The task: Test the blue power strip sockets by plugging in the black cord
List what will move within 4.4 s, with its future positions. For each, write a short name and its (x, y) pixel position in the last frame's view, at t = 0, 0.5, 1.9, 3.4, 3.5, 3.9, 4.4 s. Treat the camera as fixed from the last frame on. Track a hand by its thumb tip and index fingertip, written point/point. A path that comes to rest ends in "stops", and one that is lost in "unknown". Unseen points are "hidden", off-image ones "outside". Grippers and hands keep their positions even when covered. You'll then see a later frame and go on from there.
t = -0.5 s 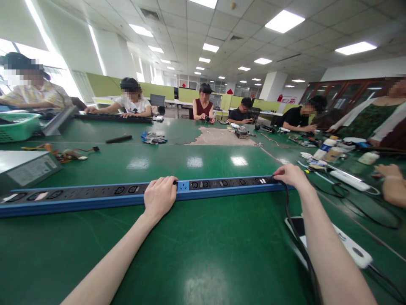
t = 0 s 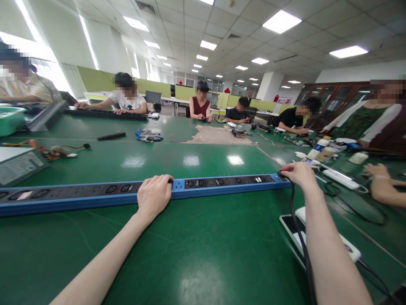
black power cord with plug: (296, 226) (294, 228) (298, 228) (301, 226) (300, 226) (307, 224) (294, 223)
right hand: (283, 171)/(283, 170) (278, 175)/(279, 173) (278, 175)/(280, 174) (277, 174)/(282, 176) (276, 173)/(282, 174) (285, 163)/(292, 165) (287, 171)/(288, 174)

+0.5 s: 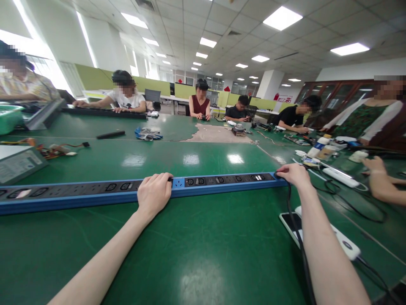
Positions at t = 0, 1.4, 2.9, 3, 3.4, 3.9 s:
black power cord with plug: (294, 225) (298, 226) (301, 224) (300, 224) (307, 221) (294, 221)
right hand: (278, 174)/(279, 172) (278, 174)/(280, 172) (277, 173)/(282, 174) (277, 171)/(282, 172) (285, 161)/(293, 163) (287, 169)/(288, 172)

